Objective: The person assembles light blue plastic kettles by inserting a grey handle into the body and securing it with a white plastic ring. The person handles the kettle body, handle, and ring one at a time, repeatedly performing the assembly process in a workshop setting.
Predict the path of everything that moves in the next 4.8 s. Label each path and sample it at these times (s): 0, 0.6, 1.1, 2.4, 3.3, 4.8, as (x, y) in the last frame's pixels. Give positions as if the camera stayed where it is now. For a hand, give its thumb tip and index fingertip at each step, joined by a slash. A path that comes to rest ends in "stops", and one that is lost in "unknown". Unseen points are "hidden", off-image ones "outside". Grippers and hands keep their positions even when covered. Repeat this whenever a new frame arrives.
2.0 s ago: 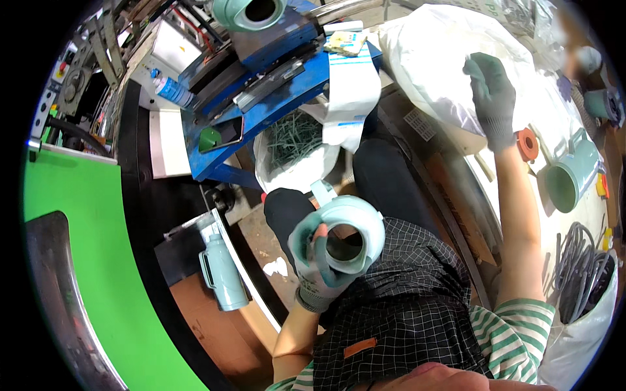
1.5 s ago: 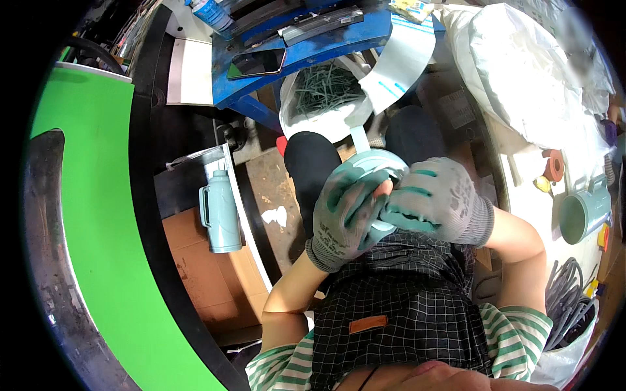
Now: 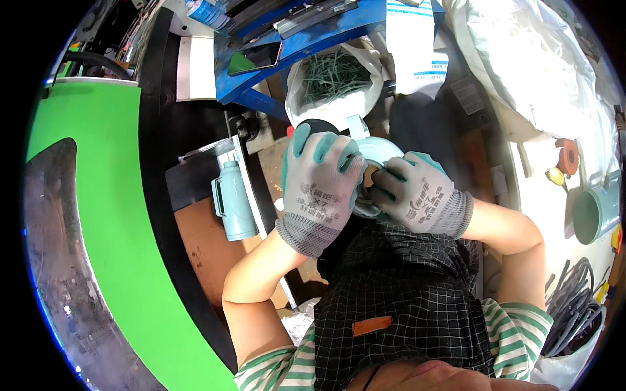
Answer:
light blue kettle body: (374, 164) (371, 165) (385, 165) (400, 182) (375, 188) hidden
small blue and white sticker: hidden hidden hidden (367, 154) (332, 177) hidden
left hand: (346, 179)/(353, 155) (346, 191)/(358, 165) (353, 183)/(356, 152) (359, 166)/(358, 165) (327, 183)/(320, 174) (372, 236)/(365, 232)
right hand: (388, 209)/(377, 198) (386, 212)/(375, 200) (442, 102)/(452, 82) (461, 200)/(441, 190) (427, 274)/(461, 198) outside

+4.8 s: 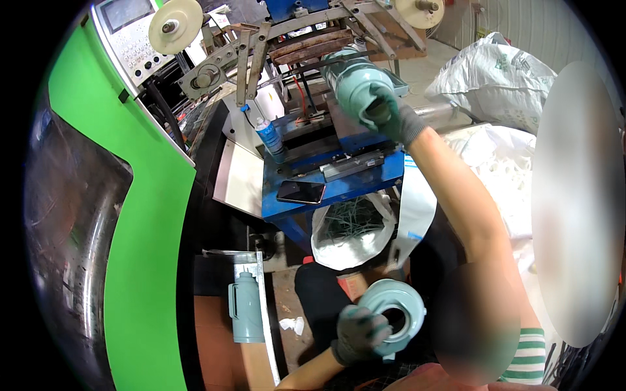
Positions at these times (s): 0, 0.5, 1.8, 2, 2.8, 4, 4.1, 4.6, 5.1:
light blue kettle body: (358, 86) (371, 91) stops
light blue kettle body: (393, 313) (417, 309) (479, 318) (479, 318) (468, 314) (440, 296) (450, 315) (441, 332) (549, 293)
grey curved handle: hidden hidden (573, 287) (487, 257) (465, 215) (426, 208) (426, 216) (402, 259) (509, 198)
left hand: (391, 337)/(387, 330) (391, 338)/(385, 333) (373, 295)/(378, 273) (424, 286)/(441, 267) (412, 242)/(418, 252) (365, 250)/(376, 248) (363, 257)/(372, 250) (408, 366)/(400, 328) (471, 299)/(467, 208)
right hand: (377, 90)/(370, 95) (450, 235)/(464, 207) (545, 298)/(553, 288) (447, 307)/(454, 287) (449, 344)/(475, 298) (454, 266)/(454, 235) (454, 268)/(445, 239) (453, 293)/(455, 267) (530, 289)/(521, 275)

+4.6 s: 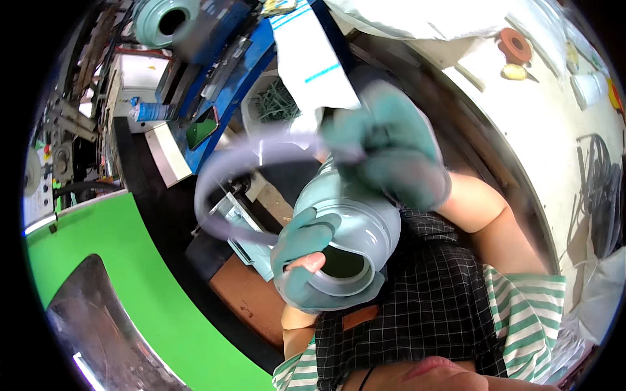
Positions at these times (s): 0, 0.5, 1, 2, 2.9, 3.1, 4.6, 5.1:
light blue kettle body: (347, 230) (541, 151) (598, 82) hidden hidden hidden hidden hidden
light blue kettle body: (254, 252) hidden hidden hidden hidden hidden (219, 218) (345, 153)
grey curved handle: (217, 168) (91, 66) hidden hidden hidden hidden hidden hidden
bunch of grey handles: (598, 191) (598, 191) (598, 191) (613, 207) (609, 197) (609, 180) (607, 190) (607, 190)
left hand: (339, 274)/(313, 225) (211, 257)/(120, 116) (377, 102)/(352, 47) (341, 149)/(340, 135) (386, 132)/(391, 119) (378, 144)/(380, 120) (245, 275)/(239, 263) (287, 148)/(283, 144)
right hand: (349, 159)/(327, 121) (512, 110)/(489, 90) (597, 86)/(597, 92) (601, 197)/(608, 199) (587, 170)/(595, 172) (591, 132)/(597, 129) (267, 169)/(260, 158) (362, 200)/(356, 119)

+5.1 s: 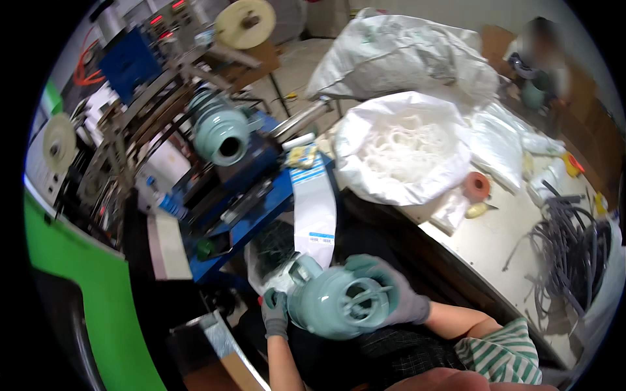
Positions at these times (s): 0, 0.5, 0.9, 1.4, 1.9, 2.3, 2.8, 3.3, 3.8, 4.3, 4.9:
light blue kettle body: (337, 301) (312, 318) (314, 326) (325, 322) (281, 293) (315, 318) (312, 314) (300, 319) (303, 301) (311, 292) (319, 303)
left hand: (281, 294)/(276, 290) (341, 346)/(324, 333) (343, 351)/(328, 339) (348, 342)/(340, 325) (323, 321)/(264, 295) (342, 350)/(294, 311) (343, 328)/(291, 308) (319, 335)/(304, 326) (316, 332)/(289, 313) (294, 314)/(284, 301) (305, 329)/(306, 316)
right hand: (361, 330)/(356, 274) (320, 337)/(308, 315) (325, 344)/(308, 325) (333, 339)/(308, 312) (308, 318)/(278, 286) (390, 148)/(396, 145) (392, 150)/(392, 142) (323, 338)/(312, 329) (312, 338)/(305, 328) (308, 330)/(303, 319) (327, 344)/(316, 338)

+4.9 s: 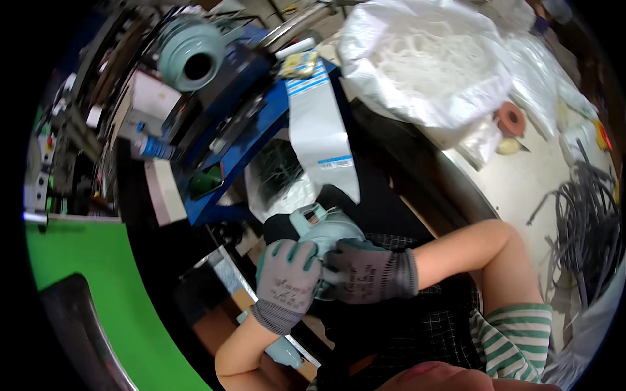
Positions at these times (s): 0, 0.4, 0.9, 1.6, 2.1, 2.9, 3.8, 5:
light blue kettle body: (190, 54) (190, 54) (190, 54) (190, 54) (190, 54) (190, 54) (190, 54) (345, 272)
light blue kettle body: (328, 244) (326, 242) (323, 260) (323, 260) (323, 260) (328, 265) (422, 97) (194, 54)
small blue and white sticker: hidden hidden hidden (324, 158) (287, 227) (295, 262) hidden hidden
left hand: (312, 277)/(313, 263) (313, 273)/(313, 264) (296, 215)/(278, 194) (318, 167)/(310, 154) (286, 236)/(282, 232) (288, 269)/(288, 265) (251, 78)/(204, 68) (357, 306)/(344, 299)
right hand: (337, 294)/(325, 286) (350, 299)/(328, 289) (339, 141)/(345, 134) (332, 163)/(330, 149) (405, 186)/(395, 190) (414, 308)/(417, 228) (517, 207)/(505, 160) (201, 75)/(212, 63)

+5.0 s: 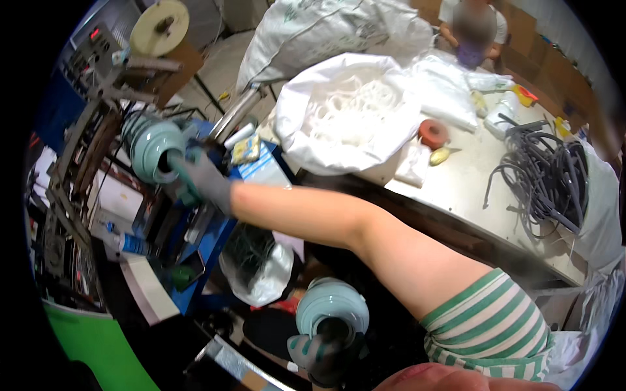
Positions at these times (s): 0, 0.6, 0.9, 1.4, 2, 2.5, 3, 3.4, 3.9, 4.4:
light blue kettle body: (332, 315) (340, 307) (340, 308) (335, 314) (320, 318) (360, 288) (360, 306) (350, 322) (354, 311) (353, 311)
grey curved handle: (499, 168) (504, 167) (506, 167) (455, 81) (216, 286) (223, 306) (382, 333) (261, 239) (251, 250) (257, 260)
left hand: (355, 344)/(341, 341) (349, 338)/(335, 338) (353, 333)/(339, 335) (324, 347)/(304, 338) (226, 339)/(241, 336) (253, 282)/(268, 279) (299, 336)/(310, 331) (239, 312)/(266, 314) (229, 306)/(245, 311) (236, 307)/(252, 313)
right hand: (168, 166)/(173, 155) (483, 170)/(503, 167) (484, 182)/(493, 180) (464, 150)/(462, 142) (345, 353)/(301, 328) (387, 311)/(355, 261) (381, 339)/(342, 321) (379, 352)/(320, 323) (381, 344)/(332, 307) (385, 344)/(335, 309)

